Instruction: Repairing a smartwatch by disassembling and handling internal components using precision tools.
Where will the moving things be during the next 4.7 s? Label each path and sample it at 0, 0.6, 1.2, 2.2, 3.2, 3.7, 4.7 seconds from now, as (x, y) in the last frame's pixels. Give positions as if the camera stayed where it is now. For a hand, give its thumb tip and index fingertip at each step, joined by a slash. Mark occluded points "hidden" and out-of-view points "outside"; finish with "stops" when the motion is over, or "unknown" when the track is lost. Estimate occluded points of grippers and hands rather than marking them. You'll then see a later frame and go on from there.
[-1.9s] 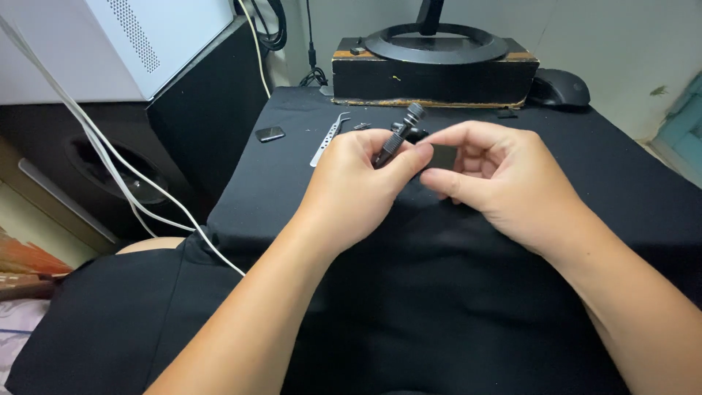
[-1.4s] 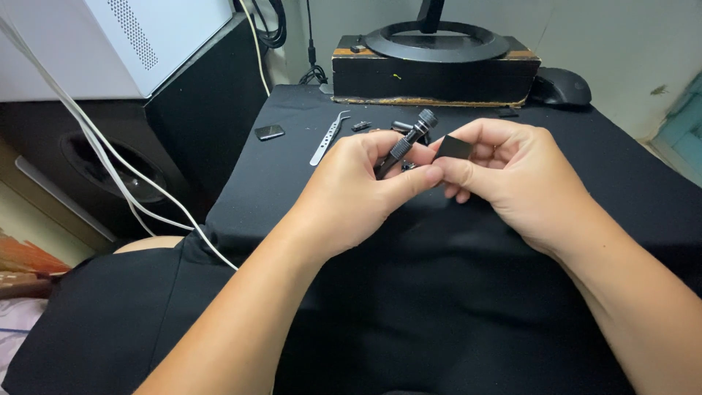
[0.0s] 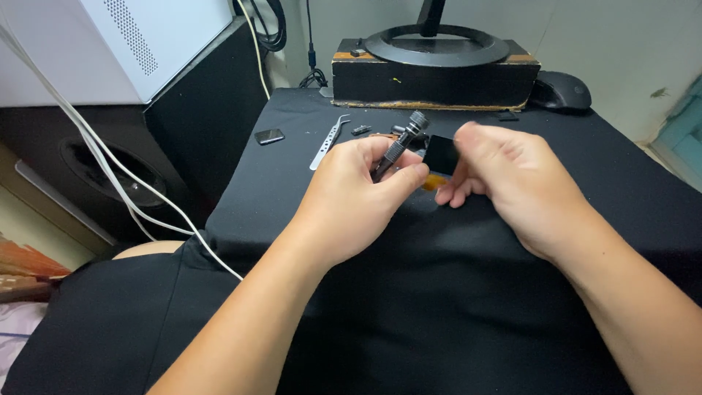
black display panel with orange ribbon cable: (441, 156) (436, 161) (434, 191) (439, 189) (433, 178) (433, 169) (428, 185)
left hand: (420, 168)/(418, 181) (425, 176)/(417, 186) (436, 162)/(432, 182) (421, 160)/(411, 190) (425, 157)/(404, 188) (423, 153)/(409, 189) (420, 150)/(415, 192)
right hand: (461, 130)/(458, 173) (445, 150)/(430, 198) (441, 162)/(426, 206) (437, 154)/(422, 216) (416, 196)/(406, 211) (425, 182)/(418, 212) (433, 166)/(424, 217)

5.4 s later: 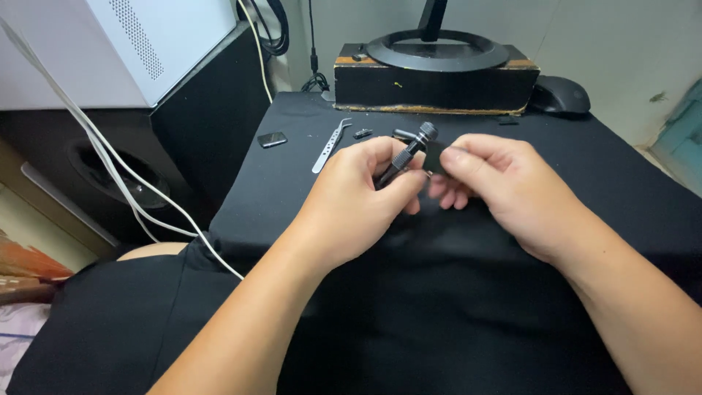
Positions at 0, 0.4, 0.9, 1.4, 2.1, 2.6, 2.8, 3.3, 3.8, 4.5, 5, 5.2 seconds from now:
black precision screwdriver: (404, 158) (383, 144) (385, 145) (388, 145) (407, 133) (393, 167) (400, 163) (406, 163) (408, 154) (396, 180) (414, 197) (404, 204)
black display panel with orange ribbon cable: (434, 159) (482, 133) (458, 160) (471, 135) (513, 163) (493, 178) (507, 186) (511, 174) (524, 171) (547, 190) (549, 183) (544, 187)
left hand: (421, 172)/(419, 186) (400, 157)/(411, 153) (399, 162)/(413, 159) (402, 162)/(413, 160) (506, 145)/(496, 119) (472, 167)/(475, 156) (501, 153)/(496, 172) (493, 173)/(481, 149) (506, 167)/(497, 136) (640, 19)/(572, 31) (601, 91)/(543, 94) (583, 112)/(527, 112)
right hand: (444, 155)/(436, 187) (509, 114)/(470, 160) (485, 135)/(473, 198) (509, 111)/(464, 179) (551, 137)/(530, 171) (536, 154)/(510, 172) (523, 177)/(523, 179) (574, 150)/(562, 130) (605, 133)/(594, 119) (597, 150)/(571, 147) (604, 126)/(567, 134) (604, 122)/(562, 136)

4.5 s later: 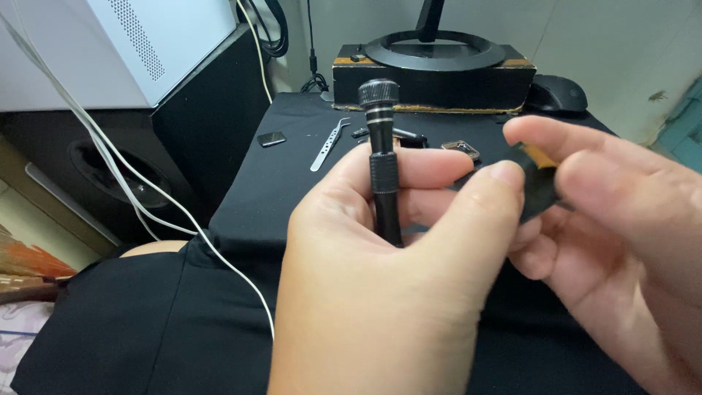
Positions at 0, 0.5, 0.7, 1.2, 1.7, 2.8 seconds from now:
black precision screwdriver: (384, 173) (402, 191) (393, 197) (392, 187) (397, 182) (401, 176)
black display panel with orange ribbon cable: (534, 184) (536, 177) (532, 181) (534, 176) (540, 173) (518, 187)
left hand: (606, 14)/(550, 28) (575, 84)/(525, 89) (560, 105)/(510, 107) (519, 138)/(480, 142) (506, 160)/(466, 164) (511, 151)/(470, 141)
right hand: (585, 146)/(561, 143) (591, 121)/(556, 130) (591, 117)/(551, 132) (578, 100)/(528, 128) (594, 118)/(536, 152) (536, 165)/(500, 147)

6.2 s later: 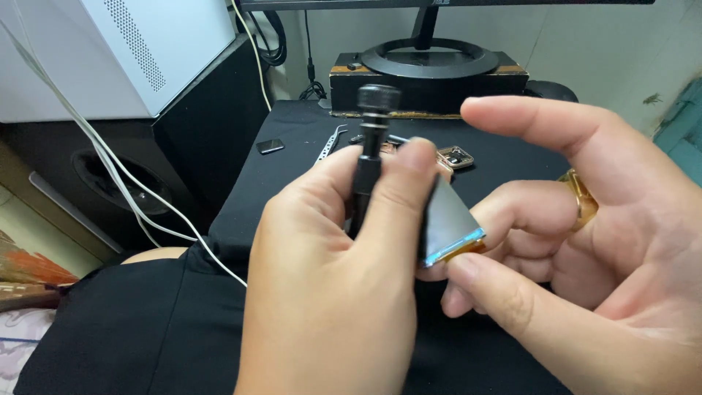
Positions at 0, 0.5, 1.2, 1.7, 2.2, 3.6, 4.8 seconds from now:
black precision screwdriver: (367, 171) (371, 178) (345, 196) (330, 235) (341, 228) (332, 177) (388, 125)
black display panel with orange ribbon cable: (449, 222) (454, 182) (445, 189) (444, 130) hidden hidden (446, 128)
black smartwatch casing: hidden hidden (392, 151) (392, 151) (391, 145) (418, 137) (418, 137)
smartwatch body with exposed circuit board: hidden hidden hidden (368, 183) (368, 183) (380, 179) (414, 202)
small dark round sensor cover: hidden hidden hidden hidden hidden (355, 185) (408, 163)
left hand: (423, 142)/(458, 182) (411, 145)/(445, 180) (386, 174)/(404, 180) (351, 126)/(387, 151) (340, 142)/(385, 175) (346, 180)/(325, 198) (391, 136)/(371, 142)

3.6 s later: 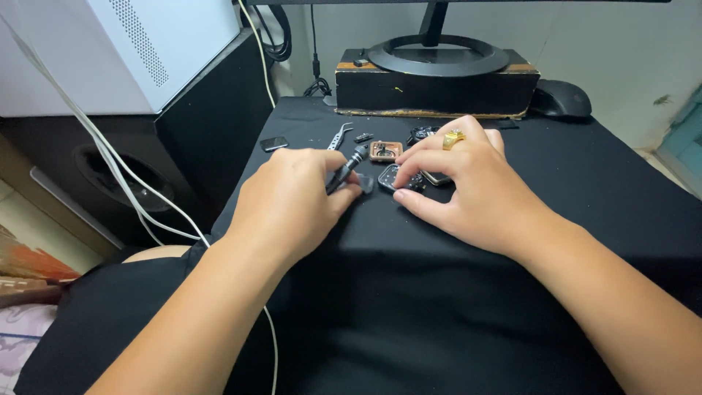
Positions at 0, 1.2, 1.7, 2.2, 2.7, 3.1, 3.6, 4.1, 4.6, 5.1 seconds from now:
black precision screwdriver: (341, 174) (398, 123) (337, 132) (412, 148) (400, 148) (386, 150) (381, 144) (372, 150) (369, 128) (331, 105)
smartwatch body with exposed circuit board: (399, 179) (435, 203) (421, 200) (428, 201) (426, 202) (421, 202) (426, 201) (423, 203) stops
small dark round sensor cover: (365, 183) (418, 162) (418, 162) (416, 163) (413, 165) (411, 166) (400, 174) (395, 176) (393, 150) (388, 150)
left hand: (356, 178)/(334, 196) (401, 134)/(381, 140) (346, 105)/(364, 138) (414, 168)/(422, 169) (406, 168)/(409, 164) (399, 169)/(400, 164) (391, 167)/(371, 176) (387, 183)/(378, 184) (389, 159)/(380, 155) (350, 99)/(359, 119)
right hand: (394, 200)/(396, 194) (420, 218)/(412, 196) (416, 223)/(411, 188) stops

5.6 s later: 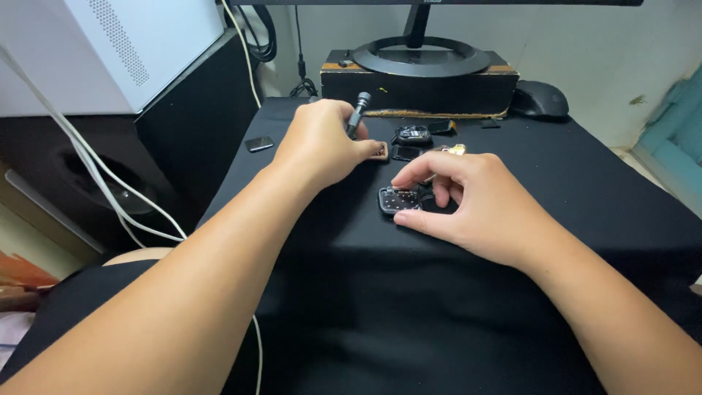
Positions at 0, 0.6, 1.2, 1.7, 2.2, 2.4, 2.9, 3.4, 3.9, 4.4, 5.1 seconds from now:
black precision screwdriver: (353, 123) (335, 110) (342, 119) (353, 125) (383, 121) stops
left hand: (382, 149)/(362, 146) (354, 109)/(354, 132) (361, 129)/(317, 68) (374, 145)/(337, 69) (389, 150)/(383, 59) (396, 148)/(381, 61) (380, 140)/(384, 61) (391, 144)/(383, 62) (382, 143)/(379, 62) (389, 145)/(379, 63) (386, 149)/(380, 62)

